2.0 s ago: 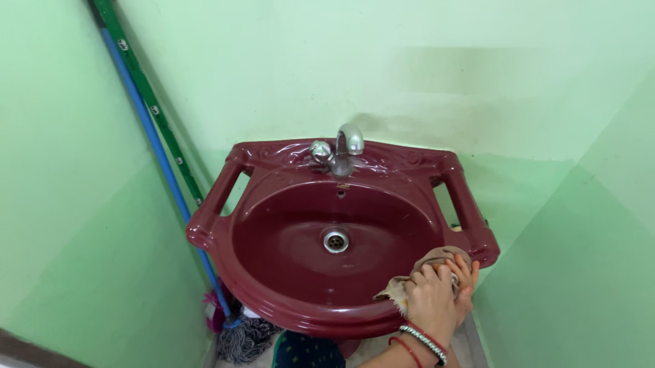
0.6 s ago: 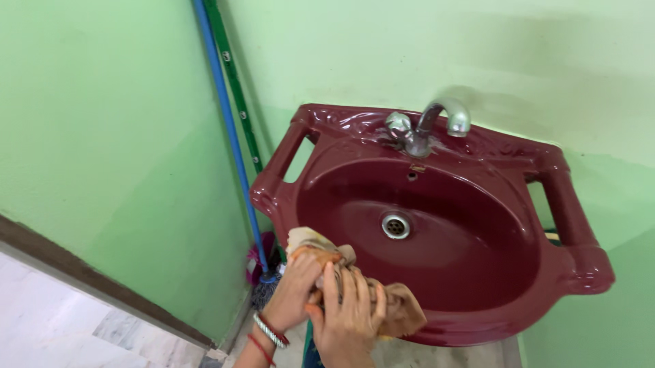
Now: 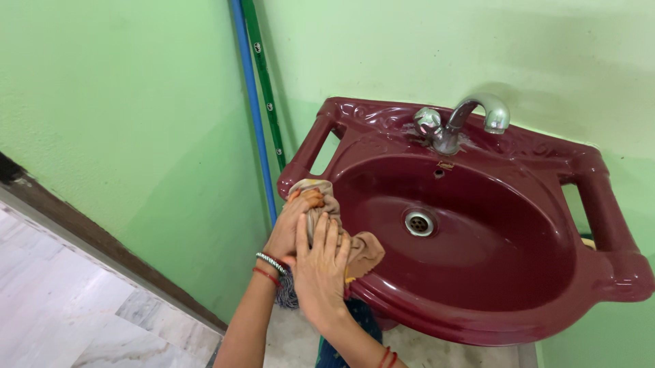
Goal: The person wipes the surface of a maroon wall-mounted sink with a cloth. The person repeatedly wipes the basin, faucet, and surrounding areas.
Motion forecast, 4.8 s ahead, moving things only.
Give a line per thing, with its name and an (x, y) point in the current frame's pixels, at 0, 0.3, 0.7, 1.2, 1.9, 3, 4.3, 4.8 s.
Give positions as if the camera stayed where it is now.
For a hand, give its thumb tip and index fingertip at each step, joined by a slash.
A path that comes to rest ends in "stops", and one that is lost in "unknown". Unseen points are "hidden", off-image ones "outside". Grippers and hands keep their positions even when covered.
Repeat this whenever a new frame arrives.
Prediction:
beige-brown cleaning cloth: (330, 227) (330, 224) (354, 256) (432, 301) (531, 286) (471, 308) (333, 230) (337, 226)
left hand: (319, 218)/(320, 198) (327, 227)/(333, 208) (345, 277)/(358, 251) (433, 346)/(441, 298) (559, 310)/(541, 290) (503, 340)/(496, 308) (327, 219)/(329, 210) (332, 220)/(334, 214)
right hand: (287, 255)/(307, 215) (320, 251)/(322, 210) (355, 287)/(366, 245) (458, 330)/(450, 293) (555, 288)/(541, 278) (519, 312)/(502, 297) (314, 244)/(320, 206) (316, 243)/(325, 212)

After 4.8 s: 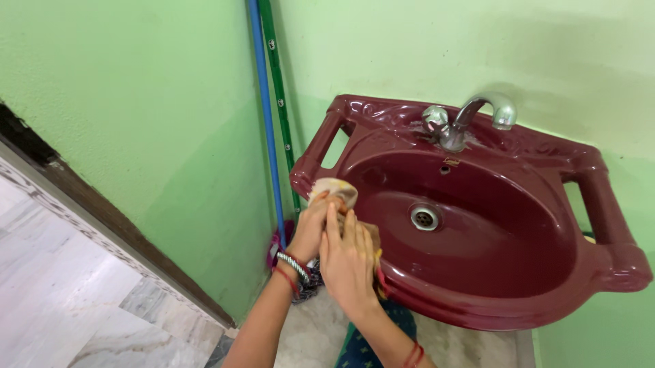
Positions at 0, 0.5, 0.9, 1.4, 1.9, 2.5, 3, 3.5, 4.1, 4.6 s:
beige-brown cleaning cloth: (346, 220) (381, 256) (424, 293) (503, 301) (551, 275) (558, 237) (535, 195) (514, 183) (521, 171) (499, 162)
left hand: (340, 215)/(342, 208) (371, 273)/(377, 251) (431, 335)/(428, 292) (517, 338)/(517, 300) (578, 342)/(551, 267) (586, 240)/(569, 205) (553, 194)/(549, 170) (528, 177)/(530, 168) (526, 184)/(519, 166) (490, 158)/(488, 154)
right hand: (325, 236)/(335, 205) (375, 286)/(379, 259) (439, 329)/(439, 303) (545, 325)/(536, 301) (586, 282)/(569, 262) (592, 220)/(581, 211) (565, 177)/(572, 150) (540, 163)/(562, 157) (540, 166)/(543, 157) (512, 178)/(501, 158)

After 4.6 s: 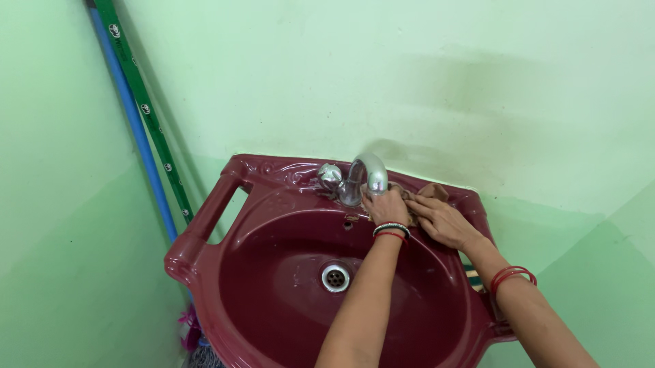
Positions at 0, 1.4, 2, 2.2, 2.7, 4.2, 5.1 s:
beige-brown cleaning cloth: (409, 202) (413, 213) (343, 206) (328, 200) (288, 180) (254, 195) (223, 230)
left hand: (401, 199)/(399, 195) (403, 222)/(405, 202) (326, 211)/(336, 193) (319, 210)/(315, 192) (290, 187)/(276, 166) (244, 204)/(224, 192) (202, 243)/(182, 236)
right hand: (422, 218)/(410, 199) (420, 230)/(422, 207) (351, 224)/(358, 205) (328, 214)/(338, 204) (293, 194)/(296, 174) (248, 207)/(252, 189) (226, 246)/(235, 217)

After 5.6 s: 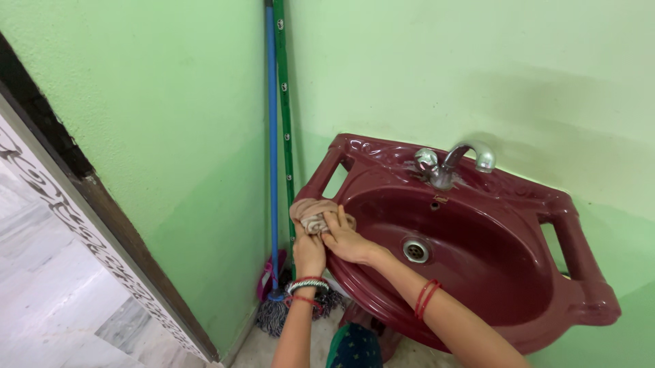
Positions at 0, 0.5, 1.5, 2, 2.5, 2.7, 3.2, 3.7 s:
beige-brown cleaning cloth: (319, 218) (337, 246) (502, 331) (541, 307) (543, 305) (536, 314) (473, 327) (380, 287)
left hand: (314, 233)/(292, 218) (329, 266)/(322, 234) (512, 363)/(508, 337) (562, 344)/(547, 315) (550, 344)/(546, 324) (537, 354)/(537, 338) (472, 361)/(465, 322) (353, 288)/(371, 272)
right hand: (324, 235)/(327, 210) (348, 274)/(350, 250) (532, 362)/(517, 322) (562, 311)/(540, 291) (552, 313)/(546, 298) (561, 336)/(544, 311) (483, 367)/(482, 324) (364, 306)/(381, 276)

